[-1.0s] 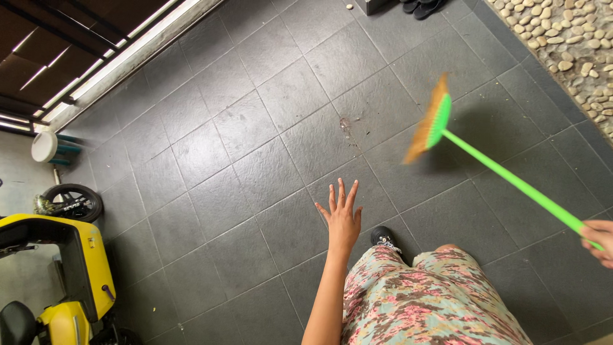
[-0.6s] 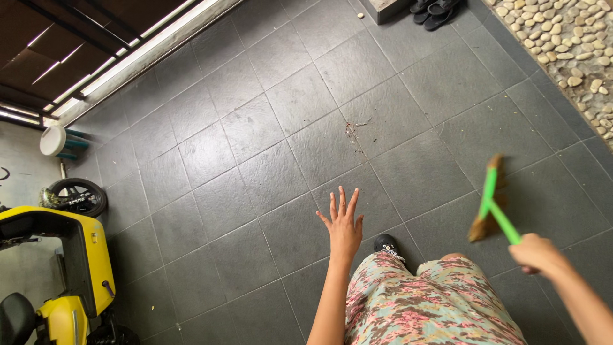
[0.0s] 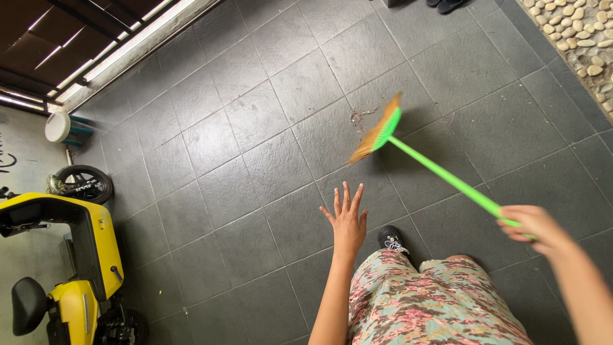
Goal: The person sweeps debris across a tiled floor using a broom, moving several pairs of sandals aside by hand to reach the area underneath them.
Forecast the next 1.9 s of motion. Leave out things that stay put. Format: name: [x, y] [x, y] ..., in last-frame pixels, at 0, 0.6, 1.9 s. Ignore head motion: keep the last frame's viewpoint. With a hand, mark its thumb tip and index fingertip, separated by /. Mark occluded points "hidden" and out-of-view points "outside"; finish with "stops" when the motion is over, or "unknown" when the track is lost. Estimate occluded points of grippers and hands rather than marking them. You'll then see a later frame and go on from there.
green broom with brown bristles: [414, 155] [522, 186] [595, 121]
left hand: [365, 213]/[361, 186] [360, 205]/[356, 180] [420, 144]/[416, 117]
right hand: [503, 213]/[499, 219] [512, 225]/[520, 228] [582, 156]/[588, 160]

